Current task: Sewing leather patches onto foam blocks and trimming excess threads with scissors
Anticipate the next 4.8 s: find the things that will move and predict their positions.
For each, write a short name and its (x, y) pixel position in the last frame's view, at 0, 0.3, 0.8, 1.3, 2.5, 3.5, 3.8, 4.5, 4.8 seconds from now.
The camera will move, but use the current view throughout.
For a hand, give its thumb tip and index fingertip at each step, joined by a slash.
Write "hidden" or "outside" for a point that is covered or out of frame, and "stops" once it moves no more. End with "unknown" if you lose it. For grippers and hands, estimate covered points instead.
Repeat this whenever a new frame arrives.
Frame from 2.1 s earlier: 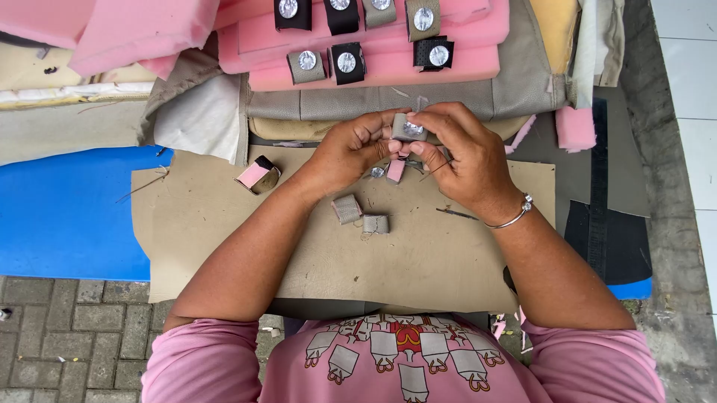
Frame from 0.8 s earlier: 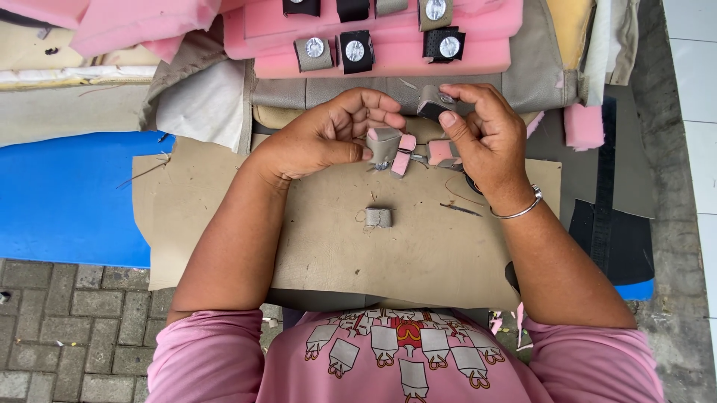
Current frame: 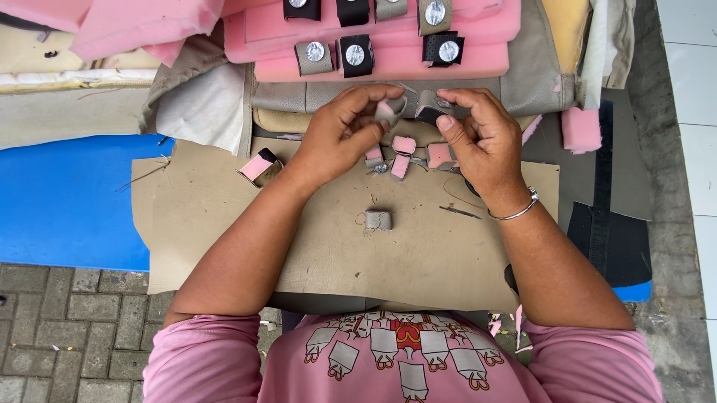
grey leather loop with rhinestone button: (432, 107) (432, 108) (431, 109) (431, 110) (415, 123) (413, 121) (401, 114) stops
long sewing needle with thread: hidden hidden hidden hidden (425, 184) (449, 120) (456, 100) (422, 109) (423, 111)
left hand: (387, 128)/(399, 94) (373, 108)/(397, 87) (388, 115)/(383, 97) (397, 133)/(389, 103) (411, 134)/(404, 111) (421, 147)/(412, 104) (400, 117)/(403, 94) (389, 107)/(405, 89) (391, 110)/(406, 90)
right hand: (446, 114)/(446, 96) (446, 117)/(445, 98) (440, 119)/(443, 96) (439, 119)/(445, 92) (427, 128)/(425, 120) (434, 129)/(424, 120) (435, 139)/(440, 96) (453, 121)/(438, 113) (456, 121)/(441, 115)

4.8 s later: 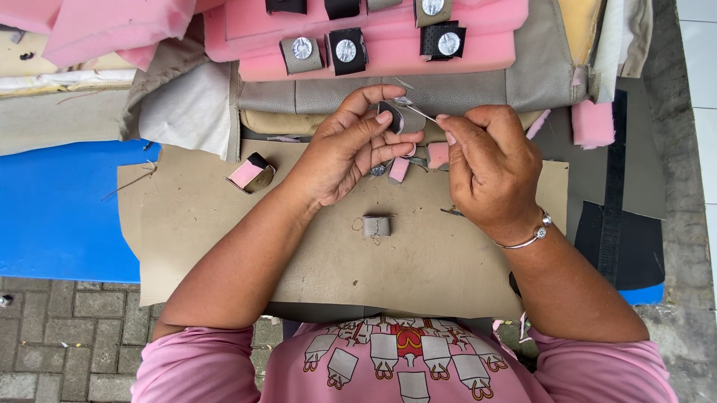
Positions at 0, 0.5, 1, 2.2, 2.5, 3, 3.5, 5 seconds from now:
grey leather loop with rhinestone button: (393, 113) (392, 104) (391, 105) (397, 87) (398, 94) (385, 89) (390, 96) (358, 53)
long sewing needle with thread: (421, 113) (413, 132) (411, 124) (405, 62) (403, 42) (402, 32) (435, 13) (391, 63)
left hand: (386, 112)/(402, 88) (389, 116)/(386, 81) (391, 109)/(385, 80) (401, 98)/(393, 69) (402, 103)/(395, 76) (392, 94)/(388, 65) (398, 95)/(405, 84) (342, 53)/(347, 27)
right hand: (457, 123)/(441, 118) (417, 139)/(425, 137) (419, 136)/(422, 119) (392, 67)/(396, 52) (388, 65)/(394, 66) (391, 35)/(386, 40) (429, 14)/(429, 21) (412, 76)/(388, 59)

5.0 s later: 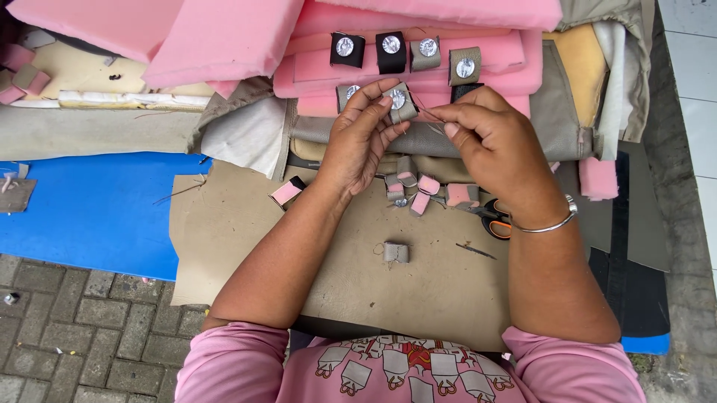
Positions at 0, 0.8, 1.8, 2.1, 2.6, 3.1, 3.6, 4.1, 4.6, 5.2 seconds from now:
grey leather loop with rhinestone button: (400, 103) (406, 100) (406, 112) (430, 146) (436, 159) (434, 161) (433, 163) (438, 162) (433, 147) (419, 139)
long sewing needle with thread: (431, 113) (419, 114) (389, 95) (416, 89) (464, 79) (512, 44) (591, 34) (641, 30) (695, 28) (643, 27)
left hand: (388, 101)/(394, 82) (395, 106)/(397, 81) (405, 109)/(398, 96) (433, 149)/(430, 133) (437, 160)/(441, 140) (436, 160)/(440, 144) (433, 158)/(439, 145) (437, 167)/(441, 144) (428, 149)/(431, 127) (423, 136)/(412, 122)
right hand: (447, 124)/(429, 110) (432, 122)/(430, 108) (413, 129)/(412, 126) (417, 124)/(423, 121) (451, 96)/(450, 102) (493, 66)/(495, 72) (579, 39)/(574, 49) (636, 33)/(629, 46) (691, 32)/(673, 39) (635, 35)/(626, 49)

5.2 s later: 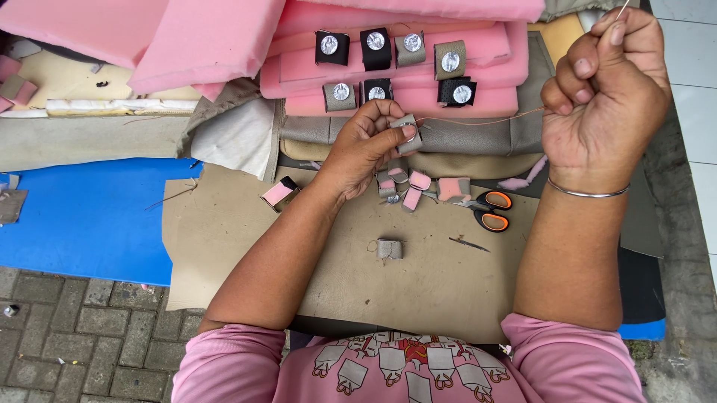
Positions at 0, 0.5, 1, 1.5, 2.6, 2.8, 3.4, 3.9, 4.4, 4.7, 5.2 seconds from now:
grey leather loop with rhinestone button: (407, 133) (406, 129) (396, 101) (394, 98) (395, 105) (405, 121) (415, 143) (424, 158) (425, 164) (422, 162) (426, 155)
long sewing needle with thread: (622, 11) (651, 6) (417, 116) (421, 113) (374, 96) (380, 98) (420, 105) (465, 52) (523, 34) (552, 30) (569, 26)
left hand: (411, 130)/(400, 117) (407, 127)/(406, 107) (378, 100)/(382, 77) (377, 102)/(381, 75) (390, 103)/(379, 86) (403, 120)/(387, 93) (416, 145)/(415, 124) (424, 157)/(428, 140) (426, 160)/(429, 147) (423, 159)/(426, 146) (416, 155)/(428, 137)
right hand: (615, 20)/(606, 34) (643, 13)/(641, 30) (438, 121)/(420, 116) (442, 116)/(424, 111) (410, 120)/(415, 97) (422, 109)/(425, 102) (412, 124)/(414, 119) (453, 70)/(456, 74) (514, 41)/(517, 51) (552, 27)/(557, 40) (577, 21)/(578, 38)

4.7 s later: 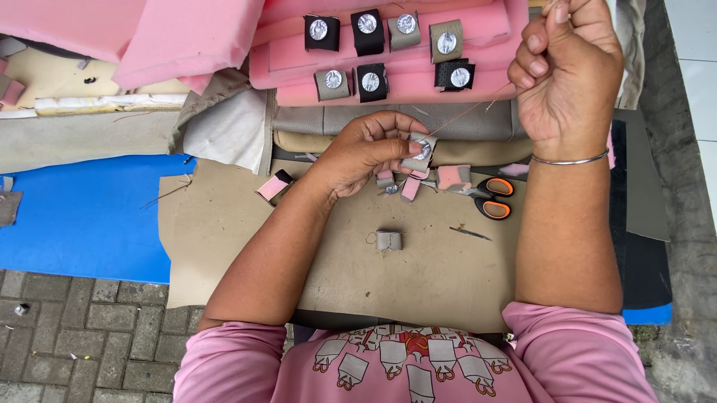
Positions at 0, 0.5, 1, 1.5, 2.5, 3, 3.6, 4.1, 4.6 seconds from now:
grey leather loop with rhinestone button: (419, 151) (423, 143) (423, 144) (420, 138) (415, 128) (414, 126) (410, 117) (404, 119) (405, 132)
long sewing needle with thread: (553, 4) outside outside outside outside outside (422, 77) (469, 72) (464, 107)
left hand: (419, 148)/(422, 134) (412, 144)/(425, 125) (412, 140)/(426, 126) (406, 136)/(423, 119) (402, 124)/(419, 110) (401, 127)/(417, 108) (394, 121)/(408, 96) (395, 114)/(405, 100) (397, 128)/(411, 113)
right hand: (554, 2)/(558, 16) outside/(582, 12) outside/(586, 10) outside/(601, 4) outside/(603, 5) outside/(597, 5) (412, 115)/(417, 94) (470, 68)/(471, 55) (465, 120)/(467, 115)

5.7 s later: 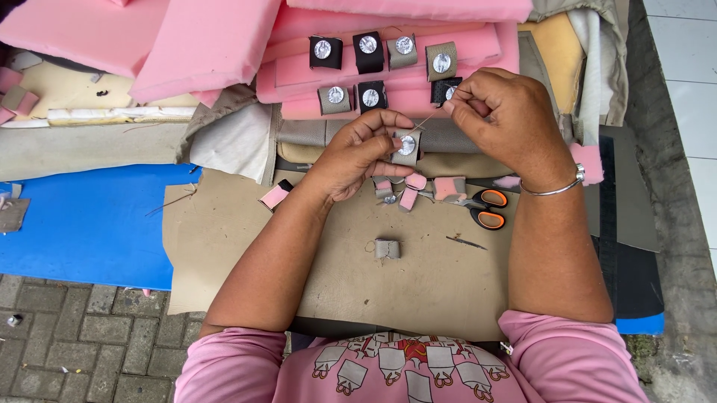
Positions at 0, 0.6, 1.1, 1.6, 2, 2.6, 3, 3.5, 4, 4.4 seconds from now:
grey leather loop with rhinestone button: (406, 147) (402, 137) (409, 145) (402, 135) (391, 118) (377, 106) (378, 108) (380, 110) (383, 110) (386, 111)
long sewing needle with thread: (459, 93) (456, 98) (440, 97) (461, 98) (456, 118) (389, 147) (406, 115) stops
left hand: (398, 144)/(411, 127) (400, 139)/(408, 115) (401, 143)/(417, 123) (389, 129)/(406, 112) (385, 117)/(390, 100) (368, 100)/(372, 88) (365, 100)/(370, 96) (368, 102)/(375, 100) (371, 104)/(380, 101) (374, 105)/(384, 102)
right hand: (455, 104)/(465, 109) (456, 99)/(469, 110) (446, 91)/(457, 103) (460, 105)/(468, 109) (456, 126)/(463, 129) (403, 173)/(409, 170) (424, 122)/(414, 121) stops

